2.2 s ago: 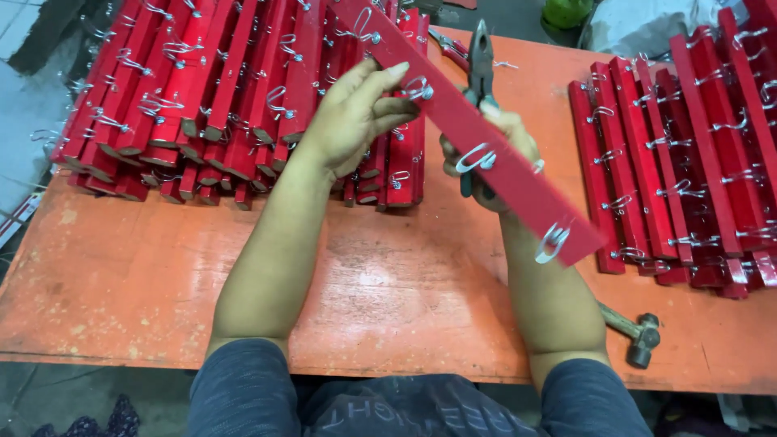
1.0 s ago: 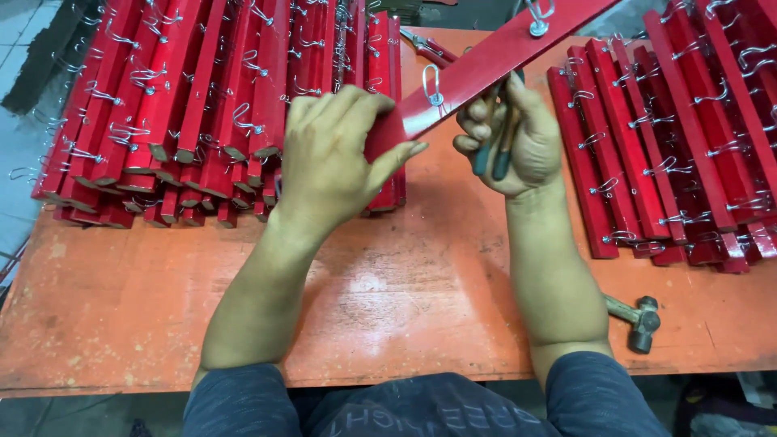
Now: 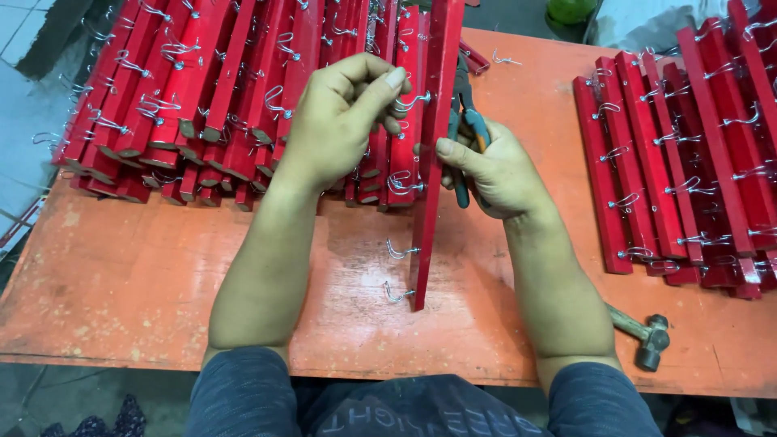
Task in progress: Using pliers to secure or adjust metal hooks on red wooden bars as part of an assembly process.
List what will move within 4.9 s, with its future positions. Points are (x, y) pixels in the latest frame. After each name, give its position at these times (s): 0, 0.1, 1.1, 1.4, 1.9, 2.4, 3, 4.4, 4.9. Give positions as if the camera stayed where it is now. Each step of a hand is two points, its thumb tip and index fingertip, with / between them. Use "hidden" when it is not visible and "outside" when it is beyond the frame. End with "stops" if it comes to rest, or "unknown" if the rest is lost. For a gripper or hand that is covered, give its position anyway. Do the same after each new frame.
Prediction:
red wooden bar with metal hooks: (437, 127) (437, 127) (448, 123) (441, 126) (431, 129) (403, 134) (402, 139) (394, 132) (393, 128)
pliers with teal and black handles: (464, 115) (464, 115) (480, 97) (478, 97) (474, 100) (447, 100) (482, 127) (427, 157) (440, 149)
left hand: (400, 77)/(406, 90) (400, 75)/(408, 93) (408, 76)/(427, 85) (383, 59)/(429, 55) (395, 84)/(429, 70) (426, 114)/(422, 76) (419, 115)/(414, 78) (410, 103)/(402, 72) (406, 86)/(404, 65)
right hand: (435, 144)/(432, 132) (435, 145)/(433, 133) (443, 142)/(441, 112) (434, 144)/(449, 123) (426, 157)/(436, 121) (402, 154)/(416, 130) (483, 136)/(486, 154) (438, 121)/(438, 192) (436, 145)/(413, 154)

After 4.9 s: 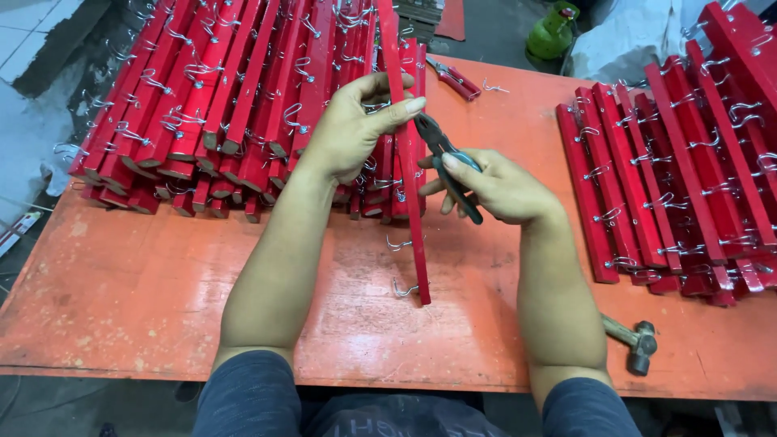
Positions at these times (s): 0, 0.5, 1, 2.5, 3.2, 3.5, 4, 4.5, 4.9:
red wooden bar with metal hooks: (404, 141) (403, 148) (394, 158) (386, 168) (379, 176) (377, 179) (381, 185) stops
pliers with teal and black handles: (446, 160) (425, 130) (413, 145) (411, 156) (404, 160) (402, 161) (399, 162) (434, 90) (414, 75)
left hand: (418, 103)/(415, 86) (405, 86)/(396, 76) (320, 37)/(330, 37) (275, 27)/(339, 28) (299, 39)/(339, 35) (307, 51)/(343, 39) (359, 79)/(344, 43) (359, 86)/(348, 49) (358, 88)/(347, 51)
right hand: (444, 155)/(420, 166) (398, 161)/(406, 150) (392, 178)/(404, 175) (388, 196)/(408, 188) (383, 204)/(395, 187) (382, 208)/(398, 192) (382, 207)/(404, 191) (440, 101)/(442, 117) (412, 80)/(420, 98)

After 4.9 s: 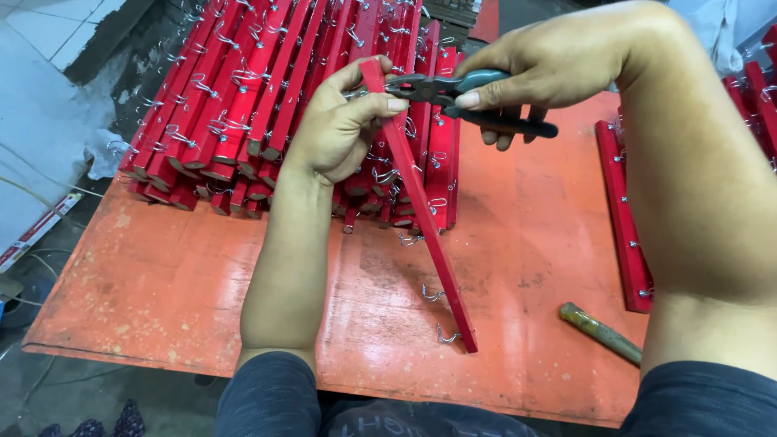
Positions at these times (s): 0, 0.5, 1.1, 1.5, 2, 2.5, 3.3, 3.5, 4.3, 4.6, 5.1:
red wooden bar with metal hooks: (419, 204) (412, 203) (425, 205) (427, 187) (471, 176) (488, 151) (451, 113) (444, 103) (441, 93) (441, 95) (472, 111)
pliers with teal and black handles: (461, 97) (461, 93) (429, 149) (452, 171) (499, 163) (507, 117) (459, 103) (452, 98) (459, 123) (467, 120) (492, 123)
left hand: (401, 105)/(392, 66) (399, 106)/(392, 66) (401, 101)/(393, 63) (398, 85)/(391, 49) (406, 98)/(409, 67) (456, 149)/(452, 135) (442, 163)/(428, 147) (438, 161)/(426, 144) (441, 155)/(427, 138) (435, 153)/(422, 134) (456, 151)/(439, 131)
right hand: (459, 103)/(464, 120) (449, 99)/(495, 120) (430, 132)/(439, 183) (433, 218)/(470, 208) (467, 210)/(495, 192) (505, 152)/(510, 125) (464, 119)/(456, 87) (456, 123)/(449, 88) (436, 128)/(447, 127) (439, 124)/(454, 119) (468, 129)/(475, 130)

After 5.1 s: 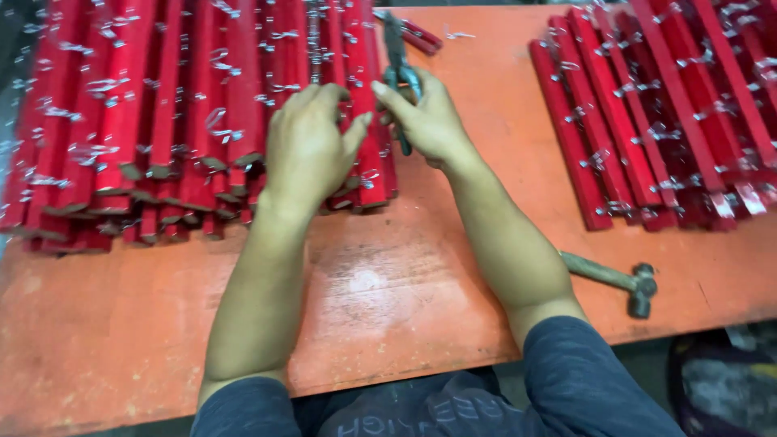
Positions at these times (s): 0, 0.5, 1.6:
pliers with teal and black handles: (399, 75) (382, 105) outside
left hand: (366, 117)/(342, 99) (358, 118)/(345, 101) (608, 77)/(607, 61)
right hand: (375, 89)/(385, 88) (363, 115)/(370, 120) (762, 128)/outside

